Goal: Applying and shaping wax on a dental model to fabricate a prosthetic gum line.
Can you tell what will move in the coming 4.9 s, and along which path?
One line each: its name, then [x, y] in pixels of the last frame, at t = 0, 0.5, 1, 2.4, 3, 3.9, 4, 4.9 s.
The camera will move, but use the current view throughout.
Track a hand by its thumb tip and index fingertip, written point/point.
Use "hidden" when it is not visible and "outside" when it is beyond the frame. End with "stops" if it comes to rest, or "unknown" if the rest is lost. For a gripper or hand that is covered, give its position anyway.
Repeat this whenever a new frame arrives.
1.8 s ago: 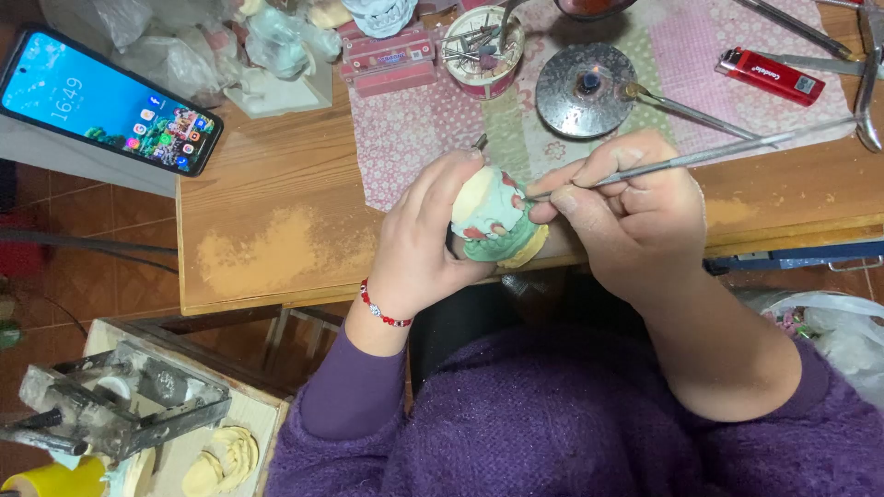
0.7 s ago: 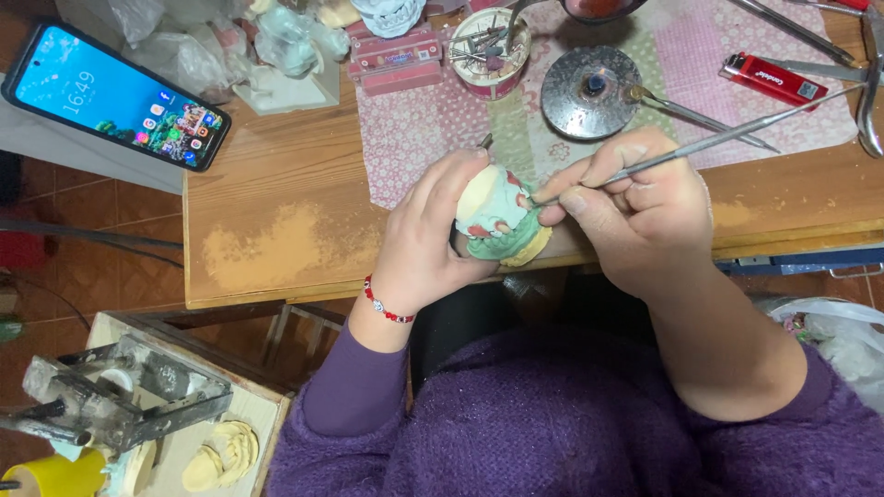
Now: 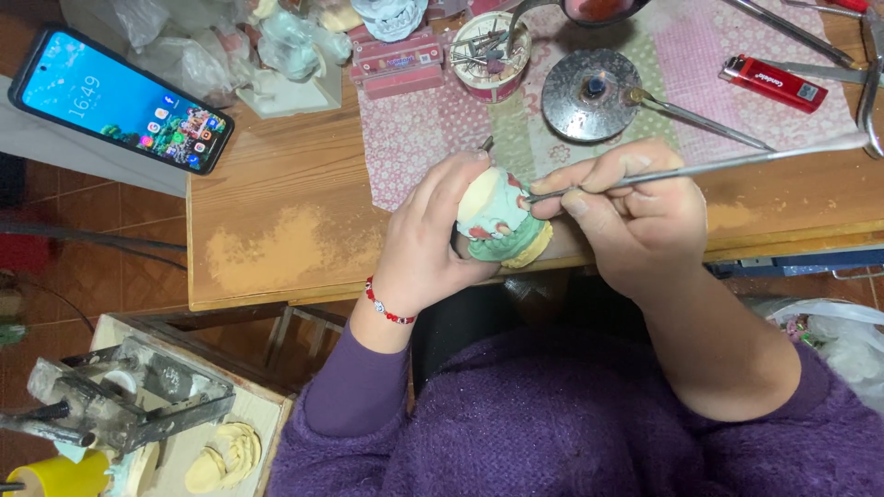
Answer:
green and yellow plaster dental model: [500, 217] [500, 219] [500, 219] [503, 218] [440, 195] [464, 189] [464, 190] [376, 172]
long double-ended metal wax spatula: [695, 170] [694, 181] [699, 190] [707, 175] [682, 135] [663, 155] [677, 153] [775, 59]
left hand: [496, 261]/[484, 161] [500, 261]/[486, 162] [494, 259]/[484, 162] [499, 260]/[488, 160] [479, 234]/[410, 141] [477, 231]/[434, 141] [474, 233]/[433, 142] [437, 205]/[320, 134]
right hand: [572, 198]/[600, 190] [567, 199]/[599, 191] [566, 203]/[598, 194] [576, 190]/[608, 182] [595, 165]/[604, 156] [584, 164]/[605, 157] [595, 167]/[620, 162] [701, 50]/[746, 28]

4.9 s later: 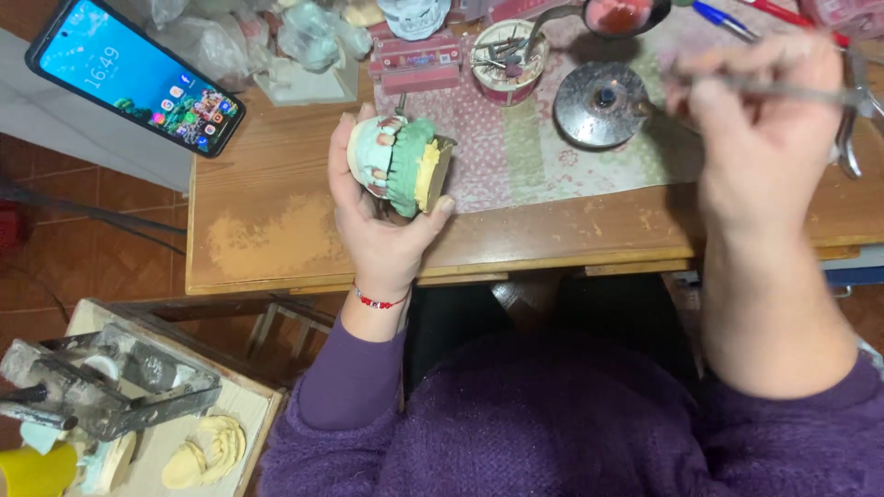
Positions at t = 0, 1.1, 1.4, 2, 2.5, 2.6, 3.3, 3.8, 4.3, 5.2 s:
green and yellow plaster dental model: [399, 164] [347, 158] [364, 157] [456, 192] [518, 219] [514, 219] [510, 207] [509, 210] [521, 206] [520, 206]
long double-ended metal wax spatula: [773, 90] [453, 259] [533, 233] [747, 217] outside outside [648, 282] [690, 278] outside [687, 206]
translucent squeeze bottle torch with metal nozzle: hidden outside outside outside outside outside [591, 253] [637, 233] outside hidden
left hand: [454, 201]/[349, 122] [416, 191]/[293, 131] [429, 190]/[315, 121] [492, 235]/[441, 135] [520, 245]/[531, 167] [519, 242]/[524, 167] [507, 236]/[514, 154] [515, 233]/[510, 156] [508, 238]/[523, 153] [512, 241]/[517, 155]
right hand: [707, 77]/[751, 60] [423, 304]/[433, 193] [493, 261]/[534, 165] outside outside outside [581, 299]/[592, 222] [615, 278]/[635, 205] outside [606, 195]/[607, 182]

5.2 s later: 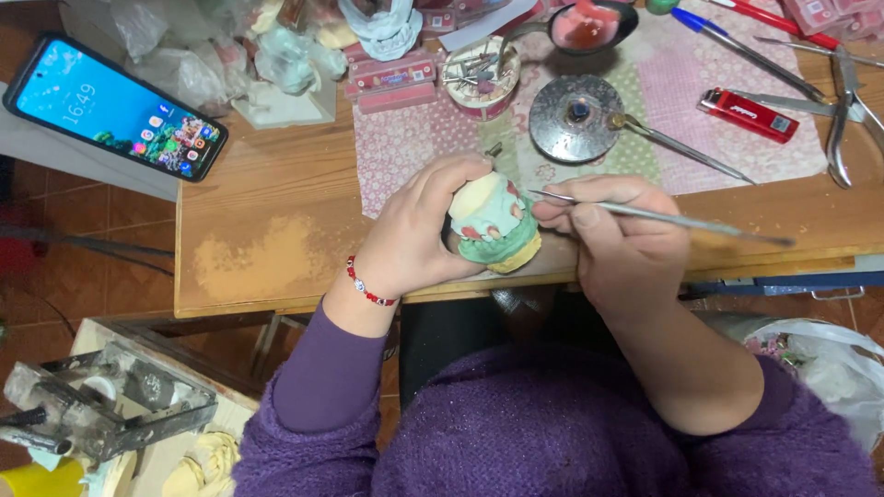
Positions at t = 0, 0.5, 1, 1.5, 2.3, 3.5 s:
long double-ended metal wax spatula: [656, 217] [679, 199] [678, 207] [679, 204] [680, 197] [680, 190]
right hand: [576, 207]/[575, 195] [574, 209]/[607, 194] [568, 213]/[599, 198] stops

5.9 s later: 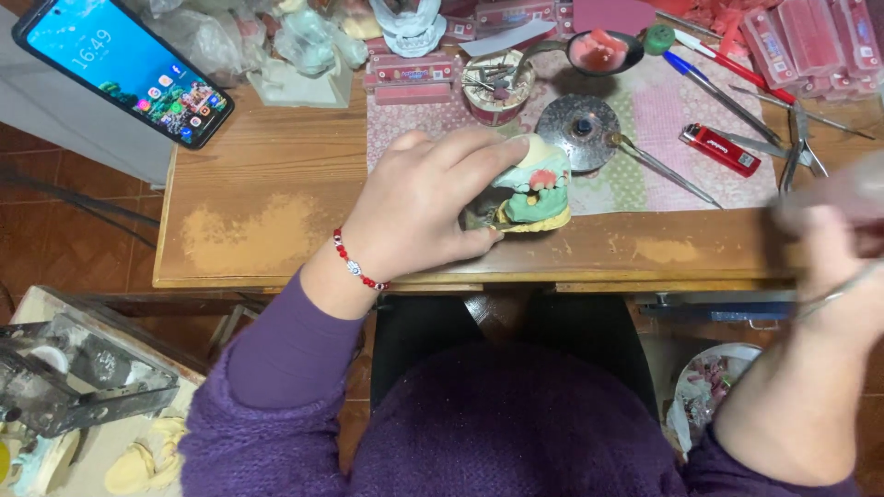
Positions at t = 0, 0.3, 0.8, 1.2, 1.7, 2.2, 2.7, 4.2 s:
green and yellow plaster dental model: [528, 189] [534, 200] [537, 205] [536, 206] [538, 204] [532, 195] [531, 191] [539, 193]
long double-ended metal wax spatula: [840, 289] [669, 266] [676, 269] [842, 264] outside [805, 241] [638, 228] [680, 223]
translucent squeeze bottle torch with metal nozzle: [829, 197] [605, 230] [610, 235] [814, 174] outside [861, 163] [861, 163] hidden
left hand: [489, 229]/[523, 144] [483, 229]/[536, 146] [485, 237]/[535, 151] [496, 242]/[524, 162] [509, 249]/[516, 173] [523, 253]/[503, 172] [520, 255]/[501, 181] [522, 248]/[517, 186]
right hand: [787, 218]/[835, 195] [591, 272]/[663, 241] [599, 268]/[663, 252] [786, 210]/[880, 208] outside [876, 248]/[877, 207] [582, 207]/[596, 193] [588, 203]/[614, 198]

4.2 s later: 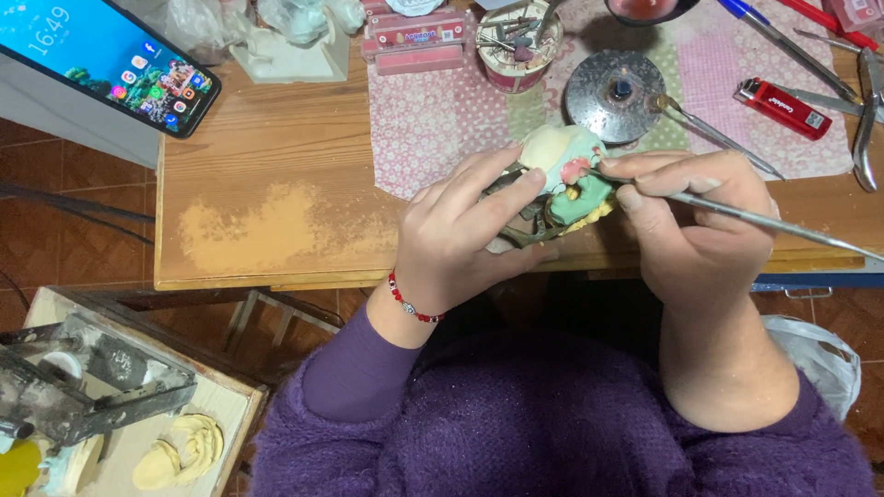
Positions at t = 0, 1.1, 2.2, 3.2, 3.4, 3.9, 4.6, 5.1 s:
long double-ended metal wax spatula: [739, 214] [737, 218] [747, 191] [739, 200] [745, 192] [741, 187] [741, 254] [698, 281]
right hand: [623, 190]/[656, 185] [622, 188]/[655, 184] [631, 174]/[662, 172] [629, 177]/[648, 179] [635, 177]/[669, 172] [627, 176]/[657, 173] [618, 193]/[670, 197] [603, 204]/[650, 218]

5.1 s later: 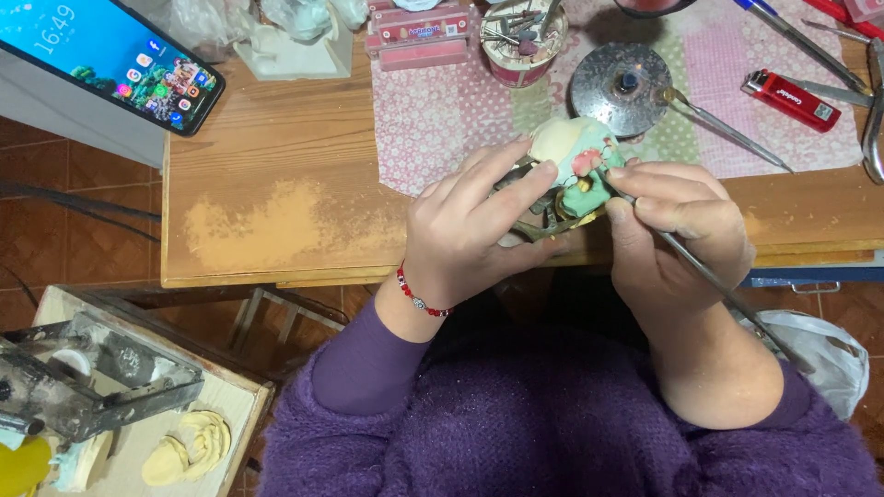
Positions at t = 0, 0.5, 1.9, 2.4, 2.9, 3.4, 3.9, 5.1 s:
long double-ended metal wax spatula: [704, 272] [709, 270] [723, 255] [727, 257] [718, 256] stops
right hand: [608, 196]/[655, 209] [613, 200]/[662, 214] [608, 194]/[651, 205] [611, 199]/[650, 209] [601, 198]/[629, 214] stops

